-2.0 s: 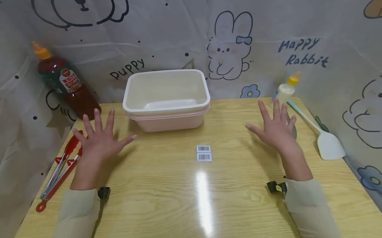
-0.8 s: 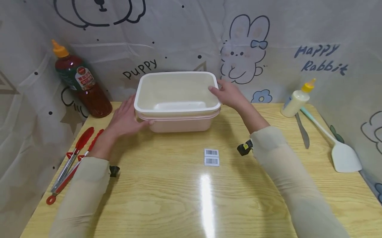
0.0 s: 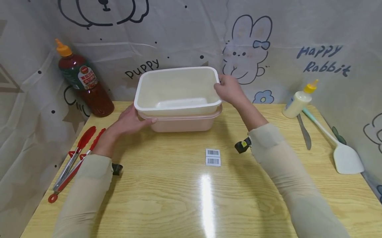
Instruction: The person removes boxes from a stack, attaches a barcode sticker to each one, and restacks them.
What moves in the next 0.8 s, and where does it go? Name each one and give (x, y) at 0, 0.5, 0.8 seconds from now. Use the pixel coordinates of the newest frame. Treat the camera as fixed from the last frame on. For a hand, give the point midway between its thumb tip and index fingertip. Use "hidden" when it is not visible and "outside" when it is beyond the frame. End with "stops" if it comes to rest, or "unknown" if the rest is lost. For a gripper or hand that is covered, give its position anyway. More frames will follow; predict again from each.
white plastic box: (178, 92) (179, 77) (187, 66)
right hand: (214, 82) (221, 62) (232, 50)

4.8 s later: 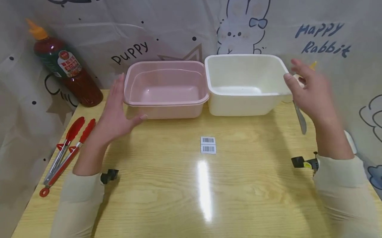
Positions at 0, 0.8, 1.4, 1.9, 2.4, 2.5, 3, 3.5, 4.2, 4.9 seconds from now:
barcode sticker: (208, 140) (208, 140) (206, 143) (205, 139) (202, 133) (202, 132) (203, 130) (210, 123) (208, 120) (186, 120)
light blue sticker backing paper: (208, 145) (208, 145) (206, 148) (204, 139) (202, 137) (202, 137) (201, 141) (204, 147) (204, 162) (204, 162)
left hand: (141, 96) (199, 135) (195, 137) (200, 133) (197, 135) (197, 135) (198, 137) (199, 145) (196, 125) (180, 119)
right hand: (286, 68) (208, 139) (206, 147) (202, 144) (206, 134) (205, 132) (206, 129) (213, 121) (212, 117) (191, 118)

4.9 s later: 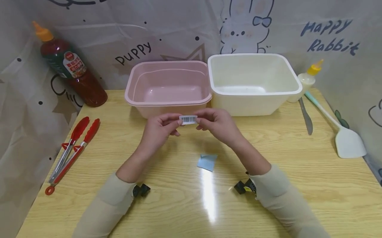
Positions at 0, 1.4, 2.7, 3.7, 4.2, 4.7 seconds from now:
barcode sticker: (189, 120) (176, 118) (171, 117) (158, 115) stops
left hand: (183, 119) (171, 120) (166, 119) (153, 115) stops
right hand: (194, 118) (181, 121) (176, 119) (166, 116) (167, 118) (163, 117)

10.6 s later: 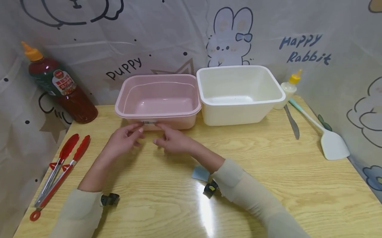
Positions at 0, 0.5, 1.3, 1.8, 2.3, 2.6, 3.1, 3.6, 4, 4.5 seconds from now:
barcode sticker: hidden hidden hidden hidden hidden hidden hidden (213, 136) (207, 129) (209, 127)
light blue sticker backing paper: (201, 173) (201, 173) (201, 173) (201, 173) (201, 173) (206, 172) (209, 143) (215, 139) (208, 132) (212, 131)
left hand: (145, 126) (143, 126) (173, 138) (193, 152) (197, 156) (197, 149) (203, 139) (207, 137) (204, 131) (206, 131)
right hand: (154, 131) (159, 128) (207, 131) (209, 150) (205, 165) (206, 161) (211, 138) (215, 134) (217, 123) (213, 127)

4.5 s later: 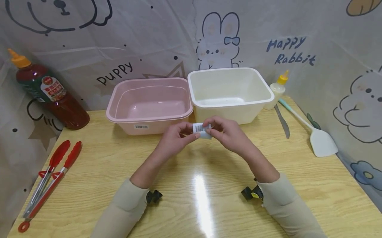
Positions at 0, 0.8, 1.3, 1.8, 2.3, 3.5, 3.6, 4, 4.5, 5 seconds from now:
barcode sticker: (201, 129) (201, 130) (202, 130) (206, 125) (212, 123) (202, 124) (200, 123) (203, 126) (217, 124) (220, 122)
light blue sticker backing paper: (204, 133) (203, 134) (202, 134) (204, 134) (202, 145) (200, 161) stops
left hand: (198, 133) (200, 132) (201, 134) (199, 136) (196, 149) (202, 130) (202, 128) (202, 130) (209, 130) (214, 127)
right hand: (204, 128) (202, 131) (203, 130) (209, 125) (215, 121) (207, 125) (205, 127) (208, 121) (222, 122) (226, 123)

